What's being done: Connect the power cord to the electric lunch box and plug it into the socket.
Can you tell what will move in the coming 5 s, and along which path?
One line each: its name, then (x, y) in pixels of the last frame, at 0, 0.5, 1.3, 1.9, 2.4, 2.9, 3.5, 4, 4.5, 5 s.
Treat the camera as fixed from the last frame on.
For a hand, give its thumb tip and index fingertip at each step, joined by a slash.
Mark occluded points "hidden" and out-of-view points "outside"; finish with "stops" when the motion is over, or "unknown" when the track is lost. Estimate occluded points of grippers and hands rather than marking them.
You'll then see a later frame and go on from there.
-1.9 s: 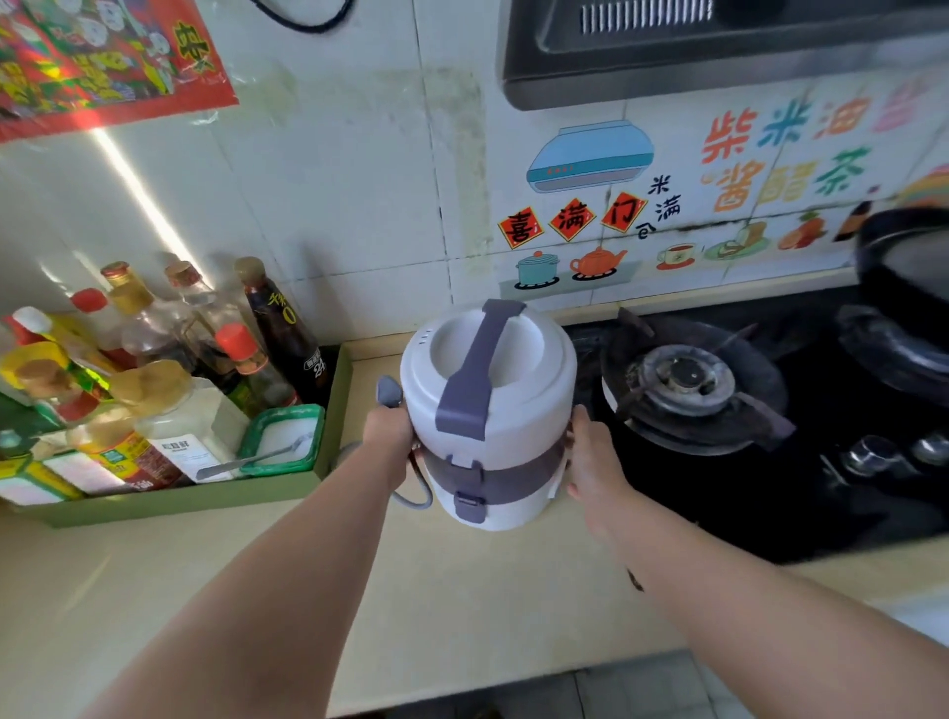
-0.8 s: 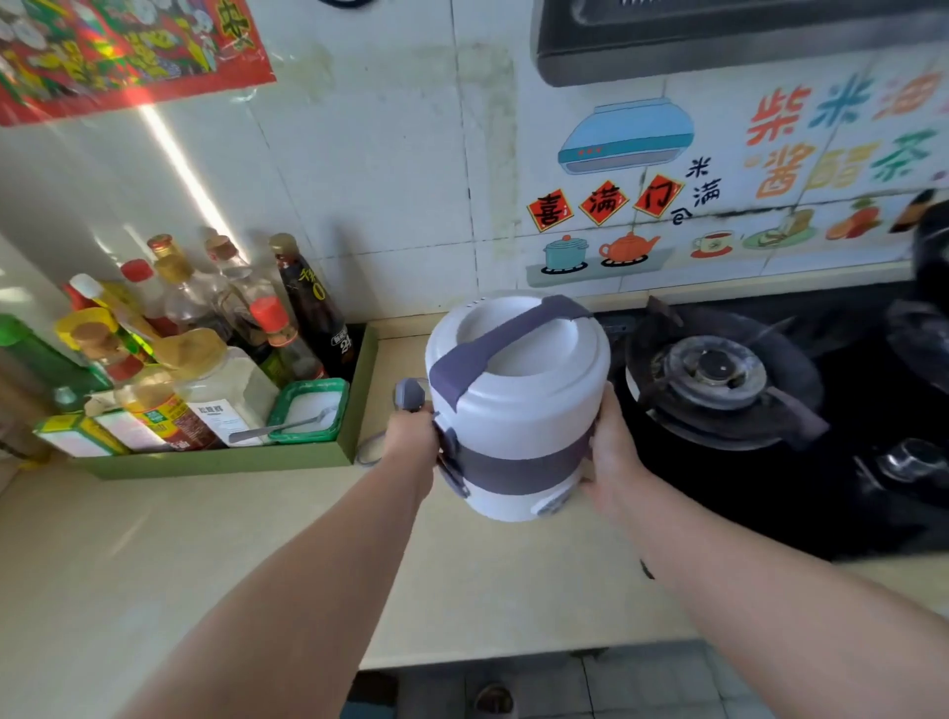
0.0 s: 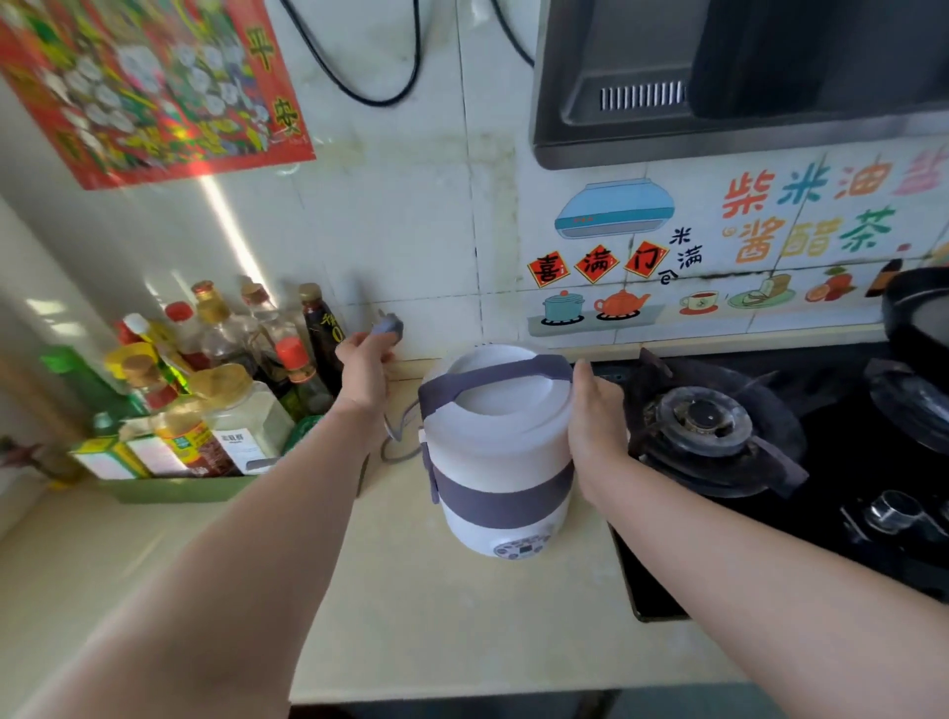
white and purple electric lunch box: (500, 449) (496, 454) (508, 408) stops
grey power cord with plug: (387, 328) (421, 271) (332, 40) outside outside outside outside outside outside outside
left hand: (388, 333)/(379, 334) (421, 234)/(389, 253) (341, 55)/(332, 59) outside outside outside outside outside (326, 100)/(322, 125) (405, 377)/(394, 409)
right hand: (581, 361)/(561, 385) (502, 362)/(486, 336) (410, 97)/(389, 73) outside outside outside outside outside (423, 164)/(407, 119) (578, 346)/(581, 365)

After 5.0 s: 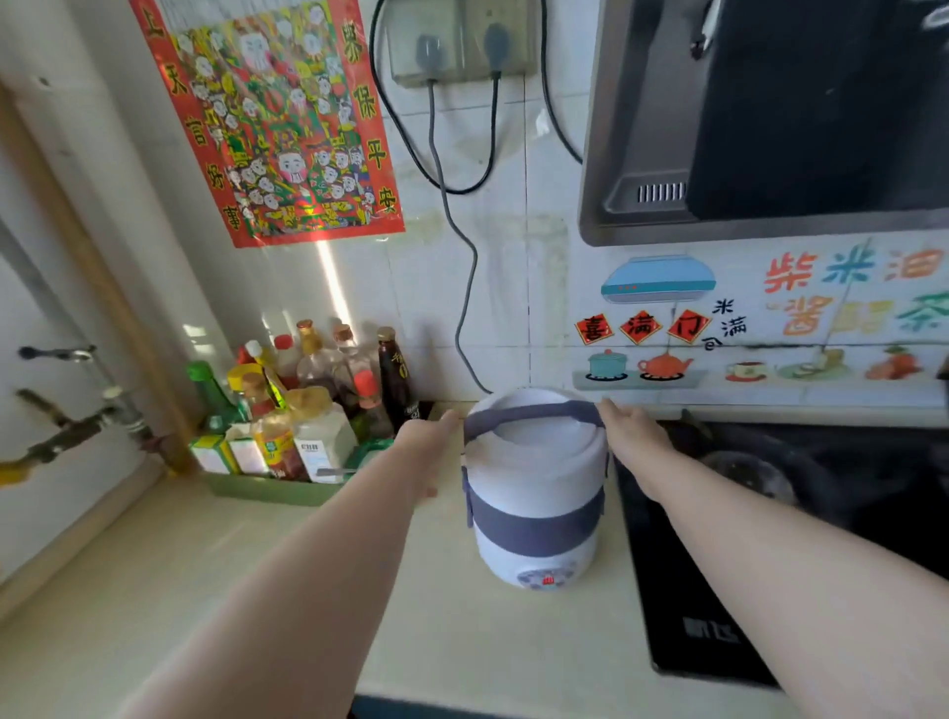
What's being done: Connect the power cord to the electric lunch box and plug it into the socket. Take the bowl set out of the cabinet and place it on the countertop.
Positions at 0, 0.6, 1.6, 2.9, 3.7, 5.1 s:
white and purple electric lunch box: (535, 488) (529, 489) (538, 591) hidden hidden hidden
left hand: (454, 407)/(442, 434) (471, 433)/(475, 460) outside unknown
right hand: (606, 395)/(611, 414) (590, 433)/(596, 454) outside unknown

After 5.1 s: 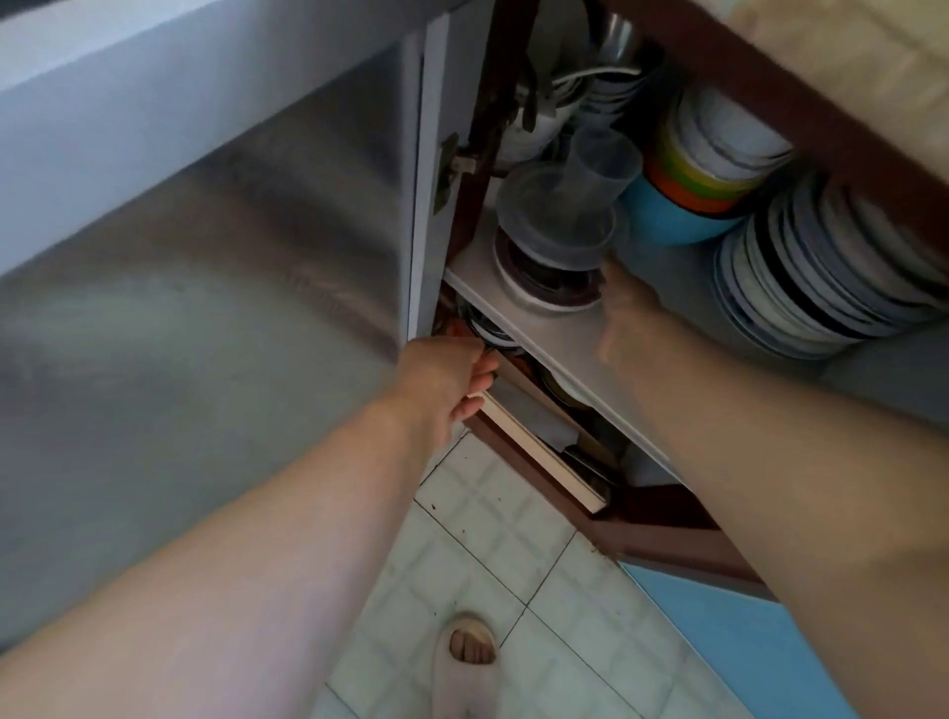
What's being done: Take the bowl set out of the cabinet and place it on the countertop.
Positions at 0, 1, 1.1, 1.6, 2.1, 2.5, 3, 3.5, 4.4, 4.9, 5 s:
blue cabinet door with metal back: (208, 311) (208, 311) (208, 311) (208, 311) (208, 311) (208, 311) (208, 311) (208, 311) (274, 374) (356, 421) (406, 414)
clear plastic measuring cup: (598, 168) (616, 194) (614, 192) (599, 302) (600, 713) hidden hidden hidden hidden hidden hidden
translucent round plastic lid: (558, 216) (575, 235) (572, 237) (548, 351) outside hidden hidden hidden hidden hidden hidden
shallow stainless steel bowl: (549, 270) (573, 274) (572, 276) (547, 372) outside hidden hidden hidden hidden hidden hidden
steel bowl with red-rimmed lid: (546, 291) (571, 296) (569, 298) (543, 409) outside hidden hidden outside hidden hidden hidden
left hand: (477, 343)/(491, 344) (547, 223)/(508, 230) (549, 238)/(523, 235) (516, 363)/(485, 340) outside unknown
right hand: (588, 240)/(589, 279) (647, 233)/(609, 235) (639, 227)/(600, 231) (645, 300)/(596, 311) unknown

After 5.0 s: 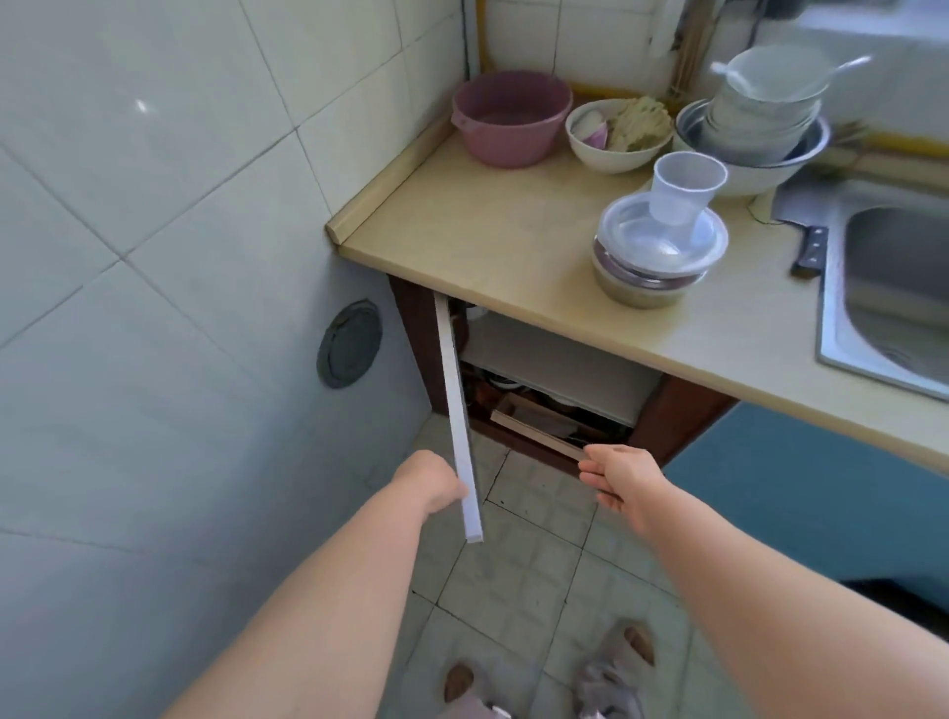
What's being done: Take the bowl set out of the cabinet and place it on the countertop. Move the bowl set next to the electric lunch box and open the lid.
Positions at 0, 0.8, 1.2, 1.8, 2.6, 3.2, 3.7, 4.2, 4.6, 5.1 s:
blue cabinet door with metal back: (460, 420) (546, 394) (553, 399) (553, 399) (553, 399) (553, 399) (553, 399) hidden hidden hidden
clear plastic measuring cup: (685, 187) (685, 187) (685, 187) (685, 187) (685, 187) (689, 185) outside outside hidden hidden
translucent round plastic lid: (661, 234) (661, 234) (661, 234) (661, 234) (661, 234) (662, 238) (923, 323) outside outside hidden
shallow stainless steel bowl: (654, 259) (654, 259) (654, 259) (654, 259) (654, 259) (652, 257) (892, 340) outside outside hidden
steel bowl with red-rimmed lid: (647, 283) (647, 283) (647, 283) (647, 283) (647, 283) (640, 279) (850, 357) outside outside hidden
left hand: (460, 485)/(452, 496) (656, 415)/(637, 407) (614, 414)/(596, 403) (567, 344)/(557, 348) (650, 149)/(604, 201) (676, 147)/(647, 201) outside/(918, 263) outside unknown
right hand: (594, 450)/(581, 453) (745, 441)/(727, 443) (716, 451)/(699, 449) (698, 404)/(682, 396) (752, 156)/(742, 223) (730, 172)/(690, 227) outside outside unknown

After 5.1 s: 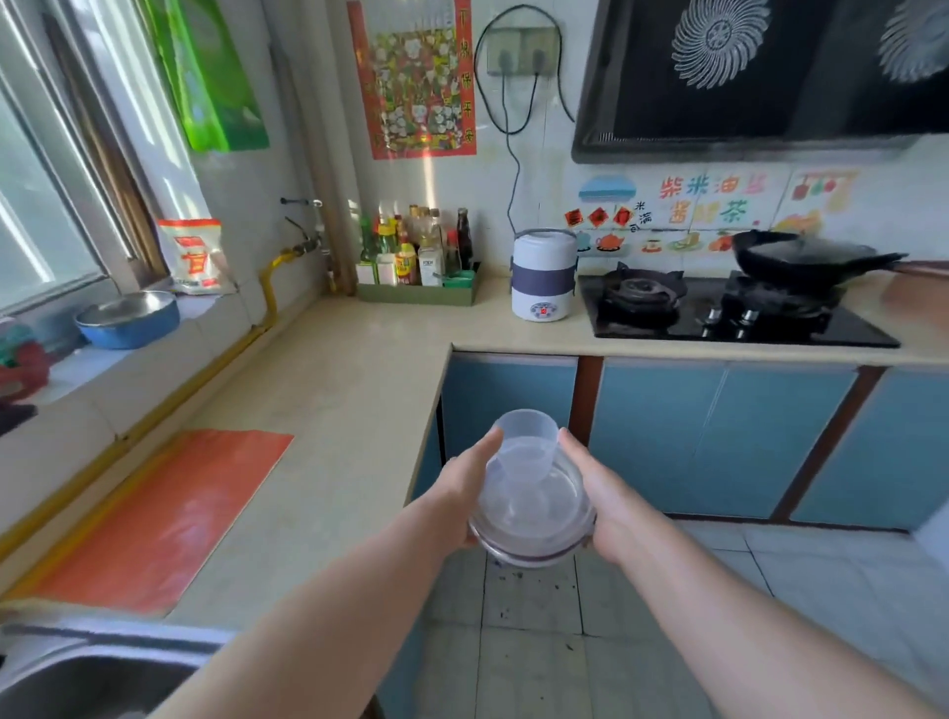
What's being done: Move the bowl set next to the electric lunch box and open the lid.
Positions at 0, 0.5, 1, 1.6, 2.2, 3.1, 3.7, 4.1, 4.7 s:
clear plastic measuring cup: (525, 443) (532, 328) (494, 290) (473, 275) (472, 270) (433, 273) (415, 320) stops
translucent round plastic lid: (531, 503) (536, 365) (497, 316) (476, 303) (477, 299) (478, 294) (478, 294) (479, 292) (481, 286)
shallow stainless steel bowl: (531, 519) (535, 374) (497, 323) (476, 307) (478, 304) (479, 297) stops
steel bowl with red-rimmed lid: (531, 551) (537, 388) (499, 330) (475, 309) (481, 303) (483, 294) (483, 294) (483, 306) (479, 311)
left hand: (505, 429)/(514, 465) (519, 319)/(523, 341) (484, 277)/(481, 310) (464, 269)/(462, 294) (454, 266)/(452, 277) (419, 290)/(422, 289) (399, 340)/(402, 338) (461, 295)/(453, 293) (482, 305)/(484, 302)
right hand: (553, 426)/(531, 464) (554, 316)/(542, 344) (511, 284)/(506, 296) (485, 273)/(480, 282) (490, 280)/(497, 284) (474, 293)/(474, 283) (466, 304)/(459, 294) (494, 302)/(492, 289) (510, 310)/(509, 302)

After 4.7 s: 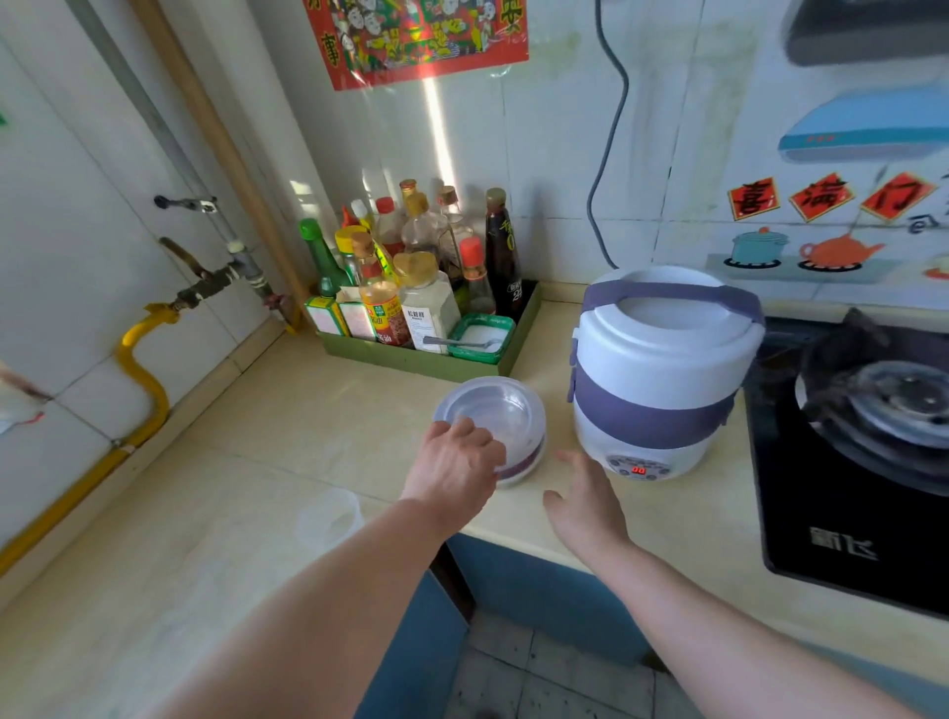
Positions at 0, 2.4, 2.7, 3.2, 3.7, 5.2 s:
clear plastic measuring cup: (329, 520) (329, 520) (329, 520) (329, 520) (329, 520) (316, 477)
translucent round plastic lid: (491, 421) (359, 437) (358, 436) (354, 456) stops
shallow stainless steel bowl: (494, 436) (483, 423) (481, 423) (485, 426) (372, 411) (344, 434)
left hand: (487, 471)/(494, 458) (329, 458)/(332, 460) (339, 436)/(338, 437) (448, 430)/(440, 448) (332, 437)/(333, 443) (297, 494)/(304, 498)
right hand: (551, 489)/(557, 450) (448, 453)/(447, 409) (474, 444)/(478, 403) (515, 459)/(524, 410) (433, 452)/(436, 395) (395, 510)/(375, 464)

